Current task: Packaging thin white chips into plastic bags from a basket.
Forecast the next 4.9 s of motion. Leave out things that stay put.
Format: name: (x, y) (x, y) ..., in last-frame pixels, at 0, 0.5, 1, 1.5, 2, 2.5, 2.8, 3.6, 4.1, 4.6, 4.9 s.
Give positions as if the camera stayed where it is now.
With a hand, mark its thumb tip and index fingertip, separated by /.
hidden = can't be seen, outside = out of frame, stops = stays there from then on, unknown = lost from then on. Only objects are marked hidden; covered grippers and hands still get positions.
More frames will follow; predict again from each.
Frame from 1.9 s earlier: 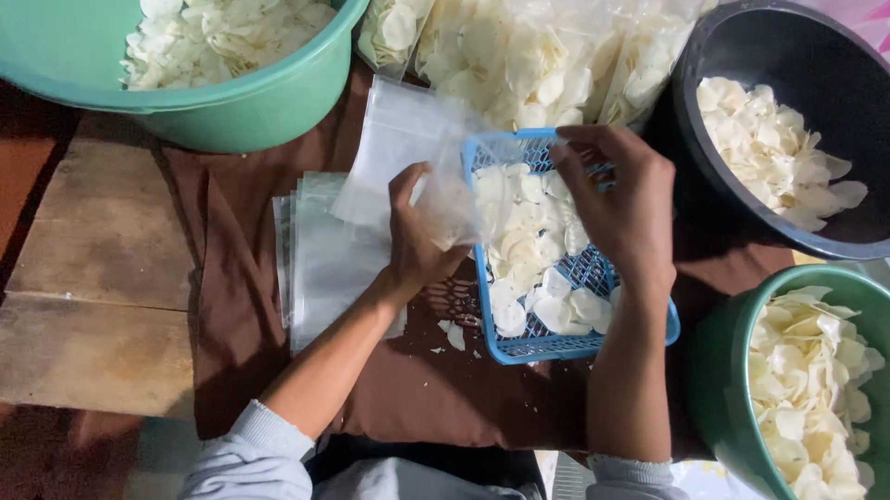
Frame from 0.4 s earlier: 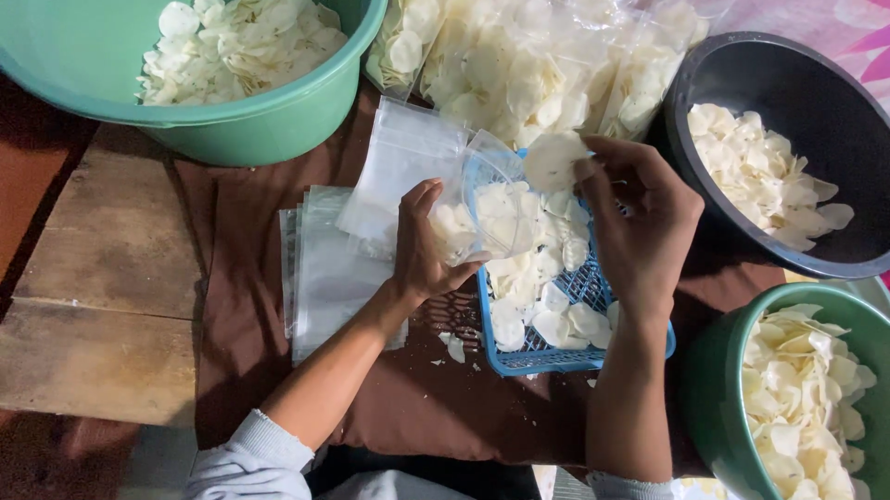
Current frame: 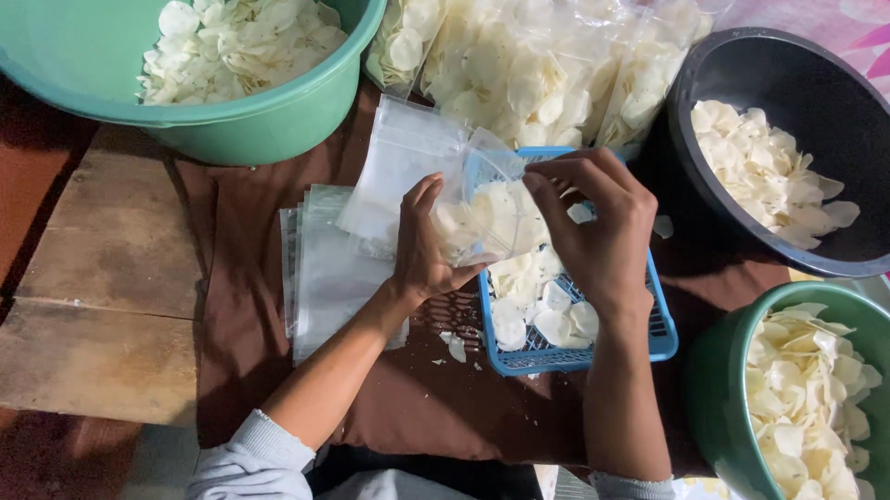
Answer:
clear plastic bag with chips: (483, 215) (459, 212) (464, 213) (464, 216) (465, 214) stops
left hand: (497, 257)/(444, 183) (488, 248)/(430, 180) (484, 249)/(439, 183) (481, 249)/(440, 183) (485, 252)/(444, 186) (481, 247)/(442, 189) (481, 247)/(442, 188) (490, 246)/(438, 182) stops
right hand: (529, 173)/(532, 168) (560, 187)/(558, 179) (512, 249)/(521, 240) (523, 228)/(523, 206) (533, 186)/(548, 158) (537, 204)/(556, 158) (502, 211)/(507, 170) (506, 286)/(514, 228) (520, 256)/(517, 242) (545, 227)/(542, 219) (556, 198)/(560, 183)

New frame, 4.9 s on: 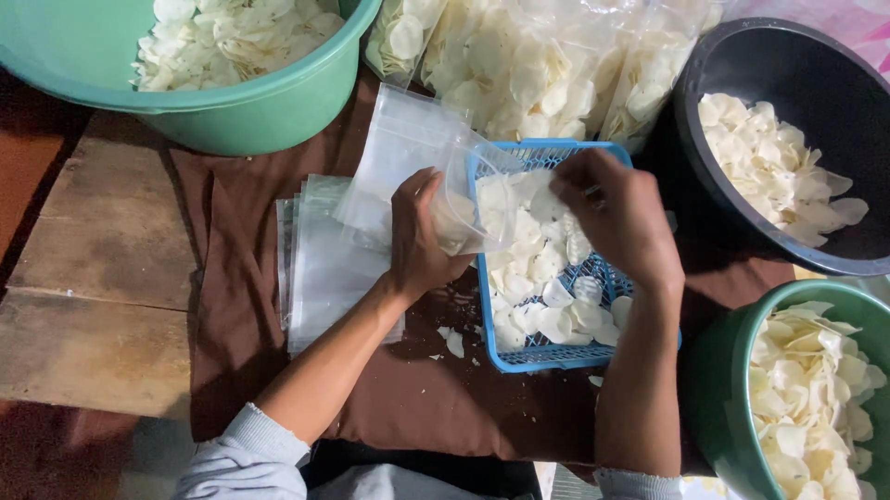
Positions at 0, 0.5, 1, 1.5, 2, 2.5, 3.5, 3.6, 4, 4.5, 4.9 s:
clear plastic bag with chips: (470, 206) (474, 208) (473, 207) (452, 198) (459, 201) (458, 204) (465, 206) (469, 201) (475, 209) (478, 207) (456, 207)
thin white chip: (548, 200) (476, 213) hidden hidden hidden hidden hidden hidden hidden hidden hidden
thin white chips: hidden hidden hidden hidden hidden hidden (573, 146) (554, 144) (504, 144) (523, 182) hidden
left hand: (490, 237)/(444, 175) (485, 237)/(442, 177) (487, 234)/(443, 177) (481, 239)/(422, 171) (485, 239)/(430, 171) (482, 239)/(434, 175) (481, 236)/(438, 176) (484, 237)/(440, 180) (487, 238)/(446, 180) (484, 238)/(445, 180) (482, 234)/(432, 176)
right hand: (558, 192)/(562, 176) (520, 175)/(539, 176) (527, 182)/(525, 173) (592, 183)/(598, 164) (567, 210)/(563, 181) (571, 205)/(558, 201) (557, 146)/(571, 154) (537, 144)/(552, 137) (511, 148)/(509, 146) (534, 181)/(556, 162) (556, 173)/(563, 160)

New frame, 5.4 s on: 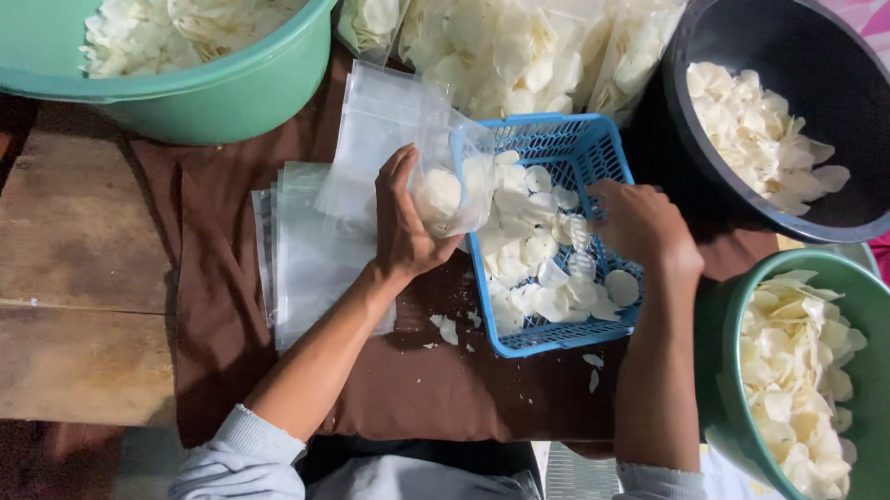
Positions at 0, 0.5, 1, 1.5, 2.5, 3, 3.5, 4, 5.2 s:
thin white chips: hidden hidden (557, 133) (526, 151) hidden hidden hidden hidden hidden
right hand: (598, 224)/(593, 192) (556, 228)/(558, 215) (557, 156)/(567, 129) (530, 172)/(545, 131) (583, 198)/(594, 164) (618, 278)/(619, 275) (543, 307)/(576, 254) (532, 273)/(527, 241) (547, 164)/(561, 146)

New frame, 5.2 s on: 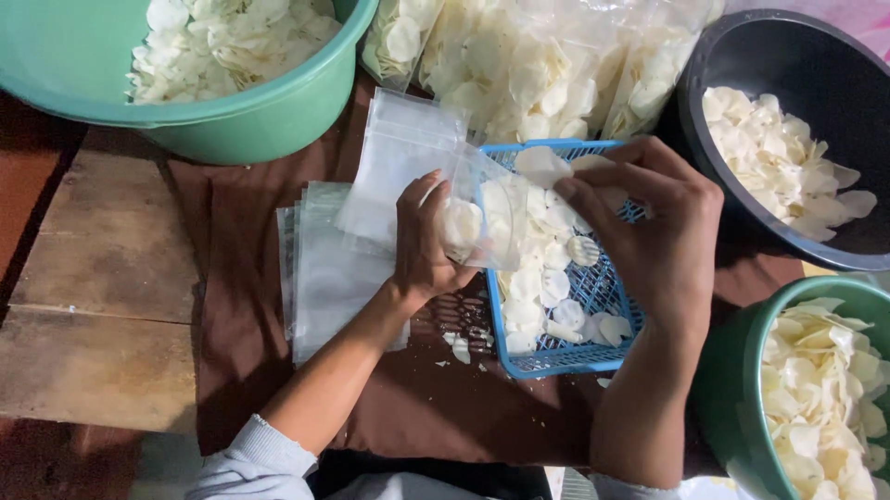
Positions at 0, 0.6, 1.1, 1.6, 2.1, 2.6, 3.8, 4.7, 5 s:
thin white chips: (553, 169) (542, 194) hidden hidden hidden hidden hidden hidden hidden
right hand: (560, 190)/(573, 173) (557, 200)/(548, 175) (506, 204)/(509, 180) (571, 181)/(579, 165) (532, 221)/(537, 198) (568, 191)/(567, 191) (558, 204)/(573, 167) (564, 216)/(531, 174) (518, 252)/(517, 227)

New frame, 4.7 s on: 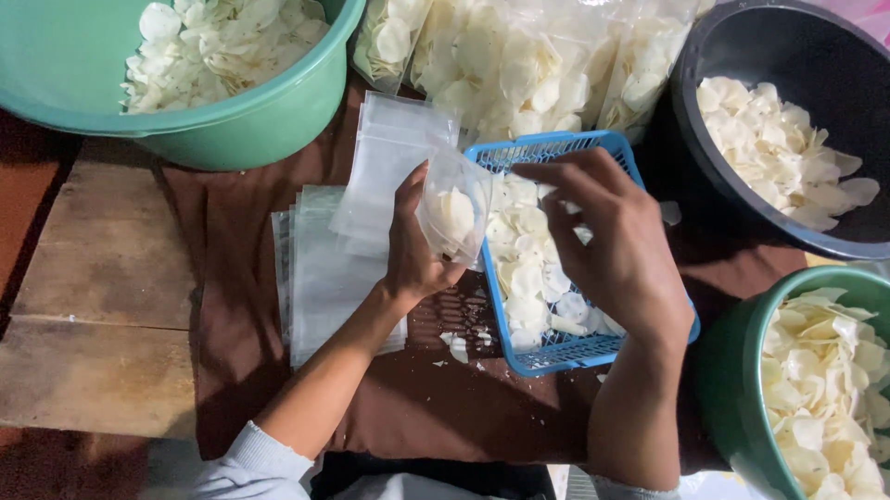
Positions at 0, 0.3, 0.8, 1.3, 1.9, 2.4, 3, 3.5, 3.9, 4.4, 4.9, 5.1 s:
clear plastic bag with chips: (453, 207) (461, 206) (442, 195) (459, 205) (459, 205) (469, 210) (474, 217) (477, 213) (476, 212) (465, 204) stops
thin white chips: hidden hidden hidden hidden hidden (546, 261) (501, 199) (511, 187) hidden hidden hidden hidden
left hand: (475, 239)/(426, 178) (487, 247)/(436, 180) (472, 221)/(421, 179) (475, 234)/(429, 186) (475, 236)/(432, 188) (479, 239)/(439, 191) (486, 241)/(440, 198) (485, 246)/(442, 194) (486, 247)/(440, 195) (480, 236)/(429, 189) stops
right hand: (553, 213)/(518, 172) (508, 251)/(507, 226) (555, 230)/(559, 167) (532, 285)/(523, 255) (544, 247)/(537, 241) (537, 265)/(538, 260) (520, 211)/(539, 219) (525, 207)/(543, 159) (497, 203)/(515, 187) (516, 187)/(525, 182) (542, 228)/(544, 204) (536, 236)/(535, 214)

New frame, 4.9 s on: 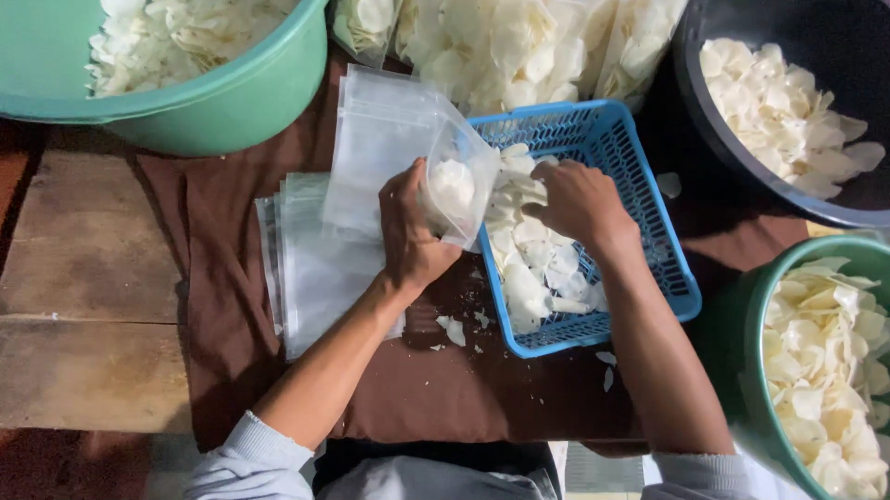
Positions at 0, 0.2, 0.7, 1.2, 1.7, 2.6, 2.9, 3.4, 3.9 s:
thin white chips: hidden hidden hidden hidden (527, 161) (460, 176) hidden hidden hidden
right hand: (535, 203)/(537, 179) (529, 212)/(528, 189) (519, 213)/(526, 191) (534, 188)/(536, 186) (535, 165)/(557, 164) (472, 181)/(496, 168) (548, 150)/(555, 154) (526, 191)/(525, 163) (523, 182)/(518, 183)

